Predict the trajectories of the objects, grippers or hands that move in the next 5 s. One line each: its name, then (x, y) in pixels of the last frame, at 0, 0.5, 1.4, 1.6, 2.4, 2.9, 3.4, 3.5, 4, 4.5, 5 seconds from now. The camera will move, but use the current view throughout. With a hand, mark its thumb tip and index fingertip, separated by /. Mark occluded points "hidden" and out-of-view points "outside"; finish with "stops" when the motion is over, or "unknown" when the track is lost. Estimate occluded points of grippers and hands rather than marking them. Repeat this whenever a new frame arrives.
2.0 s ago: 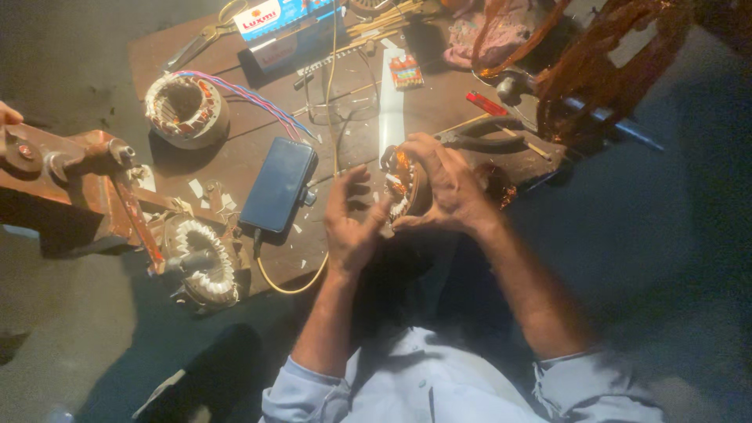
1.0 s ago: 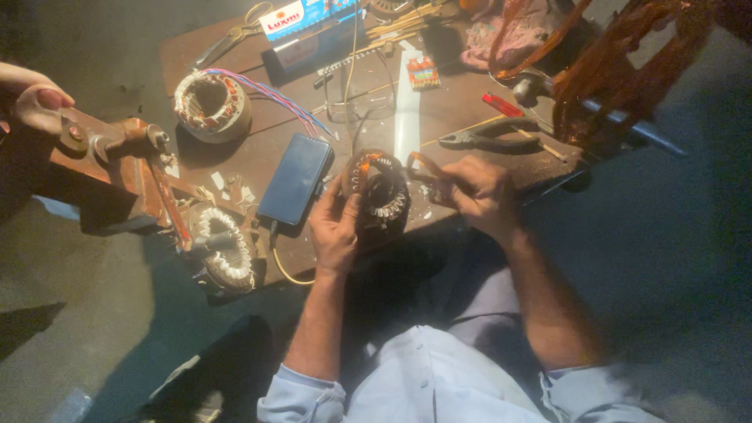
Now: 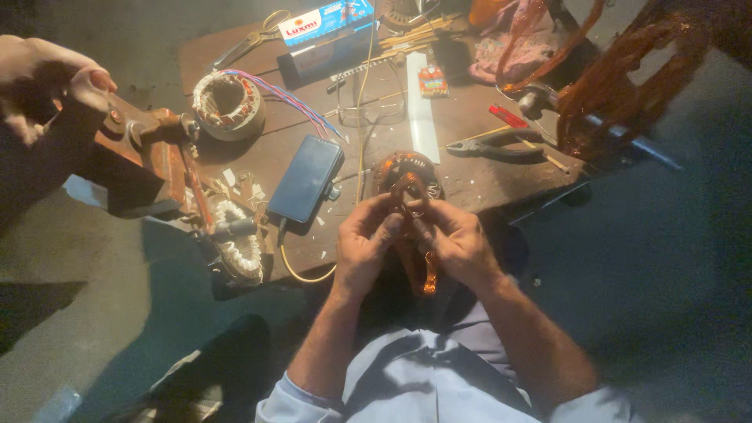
loop of copper wire: (417, 237) (419, 240) (424, 237) (421, 236) (416, 230) (420, 224) (412, 231) (409, 234) (415, 245) (411, 250) (408, 257)
left hand: (395, 222)/(395, 201) (360, 218)/(378, 231) (367, 240)/(370, 265) (365, 236)/(371, 258) (352, 220)/(361, 237) (336, 224)/(359, 237) (329, 211)/(358, 214) (333, 214)/(357, 222) (357, 223)/(367, 208) (365, 227)/(368, 206) (362, 242)/(374, 209)
right hand: (419, 223)/(410, 207) (445, 223)/(436, 213) (486, 213)/(476, 196) (464, 217)/(456, 198) (481, 225)/(465, 202) (468, 215)/(461, 207) (451, 227)/(438, 221) (448, 233)/(433, 223) (438, 223)/(426, 211) (447, 230)/(436, 222) (451, 238)/(435, 229)

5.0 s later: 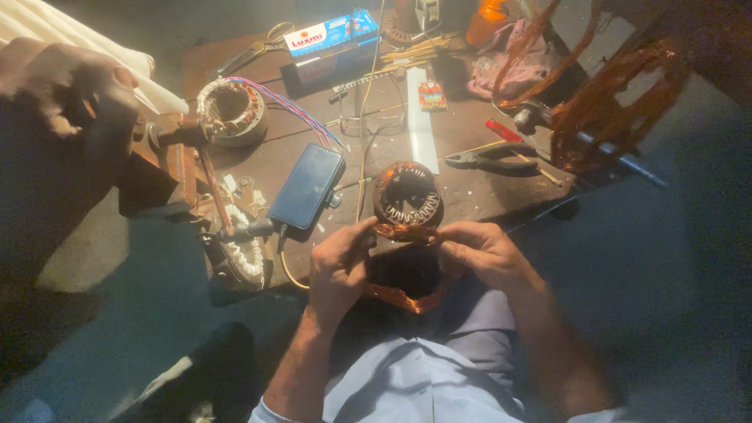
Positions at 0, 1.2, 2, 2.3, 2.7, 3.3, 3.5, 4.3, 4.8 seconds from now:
small motor stator ring with white slot insulation and partial copper winding: (408, 196) (408, 196) (404, 193) (399, 202) (394, 212) (397, 205) (401, 207) (404, 205) (413, 204)
loop of copper wire: (405, 266) (536, 60) (538, 74) stops
left hand: (360, 249)/(373, 218) (374, 256)/(367, 238) (391, 218)/(365, 186) (391, 224)/(378, 186) (382, 219)/(372, 189) (382, 204)/(374, 182) (375, 203)/(367, 180) (403, 210)/(394, 182) (421, 240)/(411, 219)
right hand: (447, 247)/(431, 238) (566, 46)/(554, 49) (417, 177)/(425, 162) (414, 203)/(411, 201) (416, 218)/(420, 207) (410, 197)/(409, 188) (426, 191)/(427, 183) (417, 200)/(415, 190) (418, 212)/(417, 165)

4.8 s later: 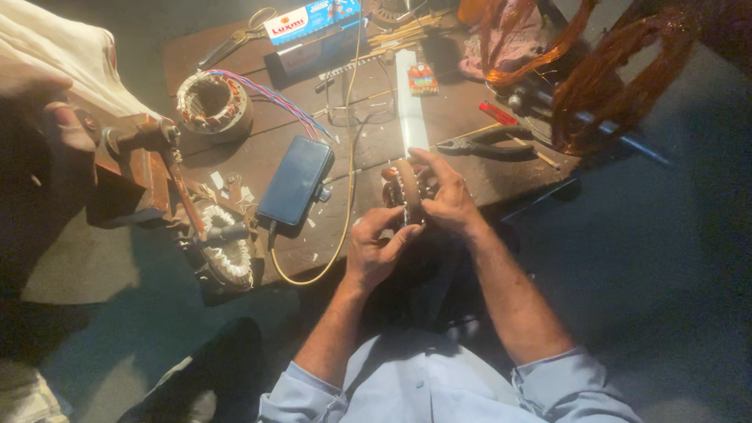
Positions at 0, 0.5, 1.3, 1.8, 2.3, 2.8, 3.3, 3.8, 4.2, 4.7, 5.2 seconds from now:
left hand: (418, 230)/(406, 209) (380, 217)/(371, 197) (392, 224)/(395, 194) (380, 203)/(372, 192) (395, 198)/(393, 184) (393, 196)/(391, 181) (391, 194)/(389, 178) (390, 195)/(389, 183) (390, 195)/(391, 182) (366, 185)/(364, 167) (367, 191)/(352, 161)
right hand: (413, 201)/(411, 153) (421, 188)/(414, 148) (419, 186)/(417, 145) (427, 187)/(411, 145) (408, 185)/(408, 149) (411, 184)/(407, 148) (406, 181)/(405, 152) (403, 184)/(403, 155) (403, 182)/(404, 153) (425, 187)/(408, 153) (401, 188)/(399, 144)

